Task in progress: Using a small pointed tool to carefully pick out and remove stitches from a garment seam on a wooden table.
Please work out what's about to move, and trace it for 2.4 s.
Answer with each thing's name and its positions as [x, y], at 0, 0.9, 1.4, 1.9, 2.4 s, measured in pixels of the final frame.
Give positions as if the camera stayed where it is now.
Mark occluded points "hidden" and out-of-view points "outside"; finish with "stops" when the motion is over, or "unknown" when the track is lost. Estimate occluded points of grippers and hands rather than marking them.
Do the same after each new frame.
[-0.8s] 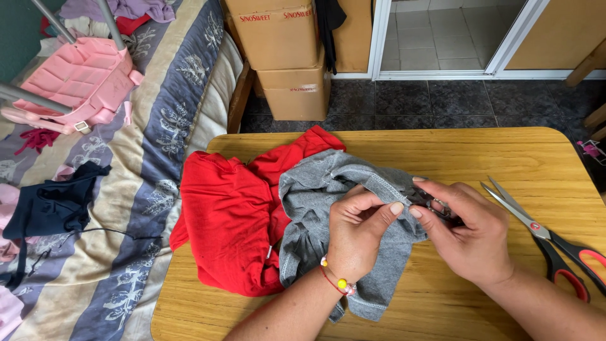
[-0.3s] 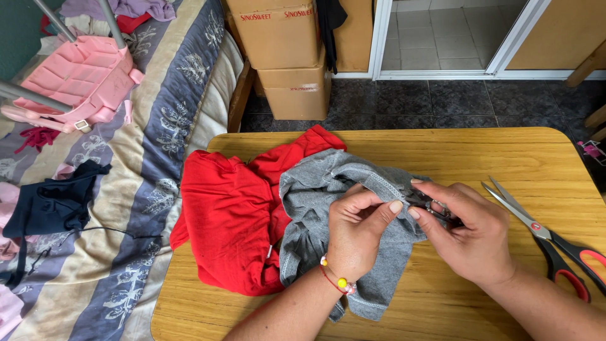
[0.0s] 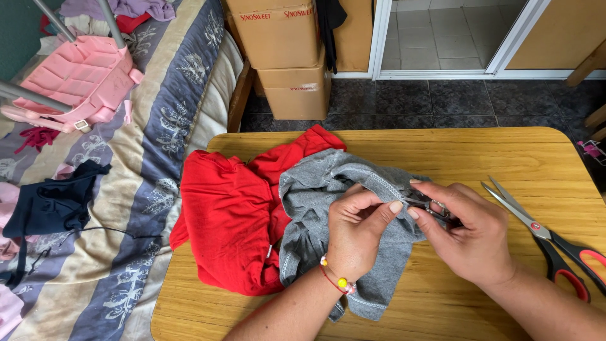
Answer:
small dark thread snips: [431, 207] [432, 208] [431, 207] [432, 208] [439, 197]

